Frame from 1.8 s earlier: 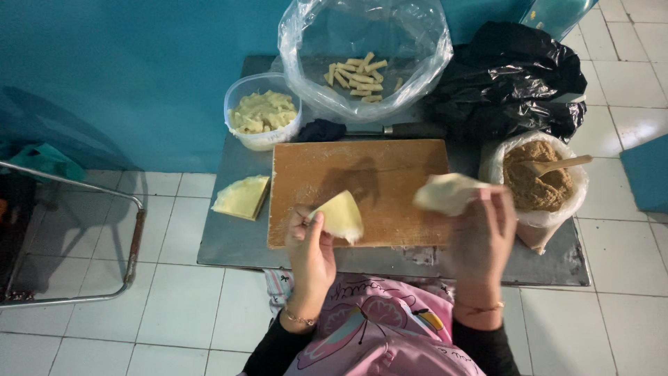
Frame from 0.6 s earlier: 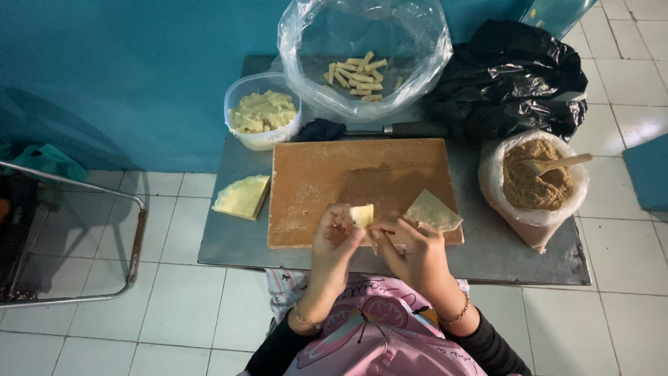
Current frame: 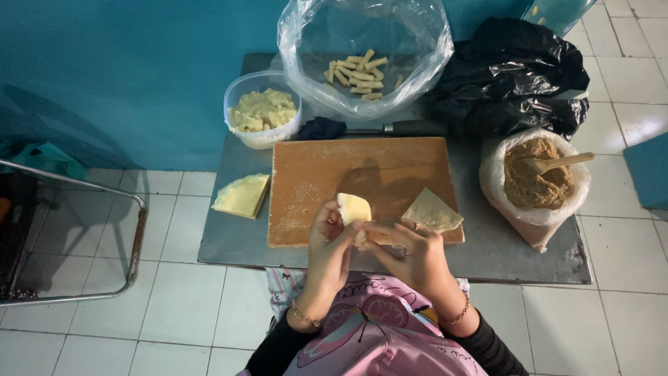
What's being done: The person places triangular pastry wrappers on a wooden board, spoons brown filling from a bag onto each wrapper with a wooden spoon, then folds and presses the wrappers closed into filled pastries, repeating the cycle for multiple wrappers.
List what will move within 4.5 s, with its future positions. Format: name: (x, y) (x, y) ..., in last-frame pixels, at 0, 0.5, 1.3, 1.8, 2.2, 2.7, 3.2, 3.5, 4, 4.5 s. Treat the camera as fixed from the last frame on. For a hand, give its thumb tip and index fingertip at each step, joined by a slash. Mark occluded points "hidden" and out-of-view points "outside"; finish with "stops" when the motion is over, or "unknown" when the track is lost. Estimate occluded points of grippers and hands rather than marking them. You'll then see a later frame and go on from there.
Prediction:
triangular pastry wrapper: (354, 211) (362, 213) (356, 221) (346, 220) (318, 205) stops
triangular pastry wrapper: hidden hidden hidden (393, 211) (382, 218) (372, 239) (376, 226) (374, 231) (372, 221) (366, 213)
left hand: (359, 223)/(349, 205) (370, 239)/(354, 193) (363, 235)/(349, 201) (345, 222)/(333, 191) (358, 229)/(350, 208) (373, 242)/(372, 229) (372, 236)/(366, 231) (362, 230)/(358, 229) (364, 233)/(359, 233) (372, 228)/(359, 210)
right hand: (369, 244)/(366, 224) (383, 230)/(381, 220) (396, 227)/(381, 214) (408, 212)/(406, 214) (390, 229)/(395, 226) (388, 249)/(386, 238) (382, 236)/(378, 231) (386, 227)/(384, 227) (378, 229)/(376, 223) (376, 232)/(380, 226)

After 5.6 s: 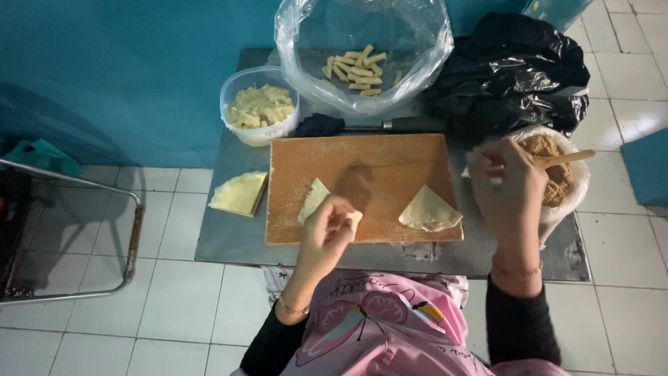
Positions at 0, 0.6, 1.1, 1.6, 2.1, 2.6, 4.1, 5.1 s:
triangular pastry wrapper: (313, 201) (313, 201) (313, 201) (323, 203) (327, 201) (329, 198) (367, 212) (350, 214)
triangular pastry wrapper: (353, 220) (365, 244) (359, 226) (355, 212) (364, 213) stops
triangular pastry wrapper: (476, 169) (396, 169) (404, 163) stops
left hand: (351, 222)/(351, 213) (365, 232)/(369, 226) (344, 229)/(348, 225) (316, 205)/(296, 197) (322, 211)/(315, 209) (331, 213)/(308, 188) (374, 232)/(370, 227) (324, 213)/(325, 211)
right hand: (473, 160)/(476, 160) (389, 166)/(392, 162) (359, 238)/(363, 228) (370, 218)/(369, 197) (391, 209)/(392, 191) (404, 217)/(404, 209) (384, 231)/(382, 224) (430, 206)/(421, 199)

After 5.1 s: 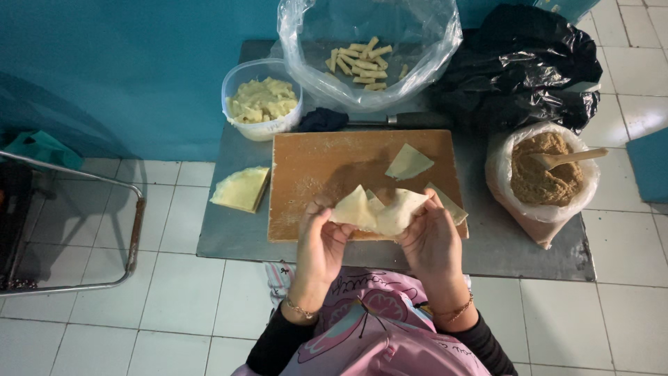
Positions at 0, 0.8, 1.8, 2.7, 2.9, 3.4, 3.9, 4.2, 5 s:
triangular pastry wrapper: (354, 211) (323, 210) (320, 214) (312, 218) stops
triangular pastry wrapper: (401, 211) (417, 186) (336, 176) (334, 173) (344, 171) stops
left hand: (326, 209)/(327, 207) (311, 206)/(305, 205) (309, 210)/(302, 202) (192, 51)/(223, 56) (211, 48)/(257, 52) (198, 38)/(257, 43) (193, 41)/(255, 51) (201, 45)/(260, 59) (318, 246)/(319, 223)
right hand: (434, 203)/(424, 196) (450, 178)/(448, 174) (335, 179)/(338, 178) (326, 162)/(321, 157) (328, 141)/(317, 132) (278, 123)/(274, 106) (274, 118)/(277, 115) (289, 96)/(283, 87) (351, 231)/(325, 209)

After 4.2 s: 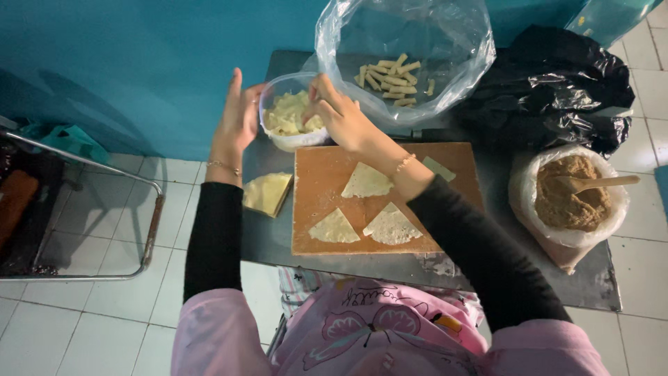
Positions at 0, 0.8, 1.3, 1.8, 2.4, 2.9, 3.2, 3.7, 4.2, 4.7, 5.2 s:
left hand: (234, 54)/(287, 69) (332, 254)/(334, 231) (332, 251)/(334, 233) (329, 252)/(330, 231) (335, 248)/(334, 228) (393, 267)/(391, 237) (393, 266)/(391, 235) (398, 264)/(395, 233) (459, 273)/(460, 237) (455, 268)/(455, 234) (453, 269)/(458, 232)
right hand: (314, 106)/(309, 97) (366, 242)/(341, 218) (347, 246)/(333, 216) (347, 270)/(337, 226) (404, 217)/(388, 192) (402, 250)/(397, 232) (397, 261)/(388, 221) (438, 232)/(433, 198) (486, 218)/(476, 198) (456, 249)/(458, 215) (458, 260)/(458, 219)

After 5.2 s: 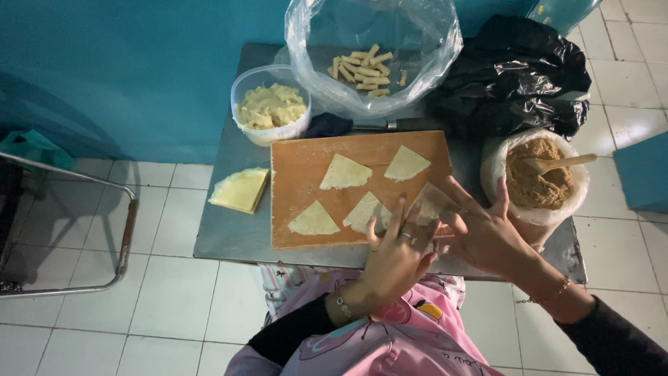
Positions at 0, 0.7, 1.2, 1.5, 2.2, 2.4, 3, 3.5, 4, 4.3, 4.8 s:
left hand: (434, 256)/(436, 219) (430, 259)/(437, 223) (428, 219)/(418, 178) (424, 218)/(418, 177) (421, 212)/(415, 182) (420, 211)/(413, 184) (422, 211)/(414, 187) (390, 212)/(379, 183) (369, 208)/(353, 187) (361, 208)/(349, 185) (361, 207)/(348, 185)
right hand: (438, 247)/(436, 207) (439, 232)/(441, 191) (419, 162)/(418, 138) (422, 202)/(418, 147) (425, 186)/(414, 162) (417, 192)/(410, 169) (413, 191)/(412, 160) (365, 156)/(356, 139) (358, 190)/(340, 159) (356, 193)/(345, 160) (356, 192)/(340, 166)

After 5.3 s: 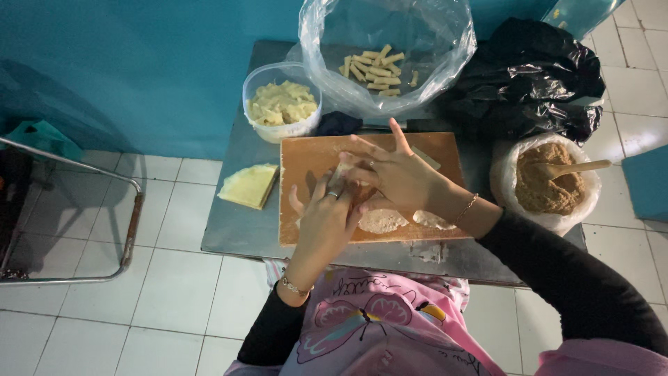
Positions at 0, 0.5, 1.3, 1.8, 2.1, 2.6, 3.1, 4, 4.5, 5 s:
wooden spoon: (573, 168) (573, 168) (573, 168) (573, 168) (573, 168) (573, 168) (562, 156) (540, 148) (403, 187) (400, 190)
left hand: (362, 207)/(356, 183) (361, 206)/(355, 183) (361, 206)/(355, 183) (362, 206)/(357, 183) (360, 205)/(355, 183) (369, 206)/(356, 180) (358, 216)/(344, 183) (351, 216)/(356, 190) (361, 233)/(373, 211) (365, 234)/(371, 211)
right hand: (361, 213)/(345, 171) (320, 159)/(313, 128) (347, 102)/(341, 85) (350, 143)/(335, 124) (347, 137)/(343, 117) (592, 177)/(640, 156) (585, 164)/(588, 167) (564, 150)/(571, 143) (415, 178)/(424, 178) (409, 185)/(420, 185)

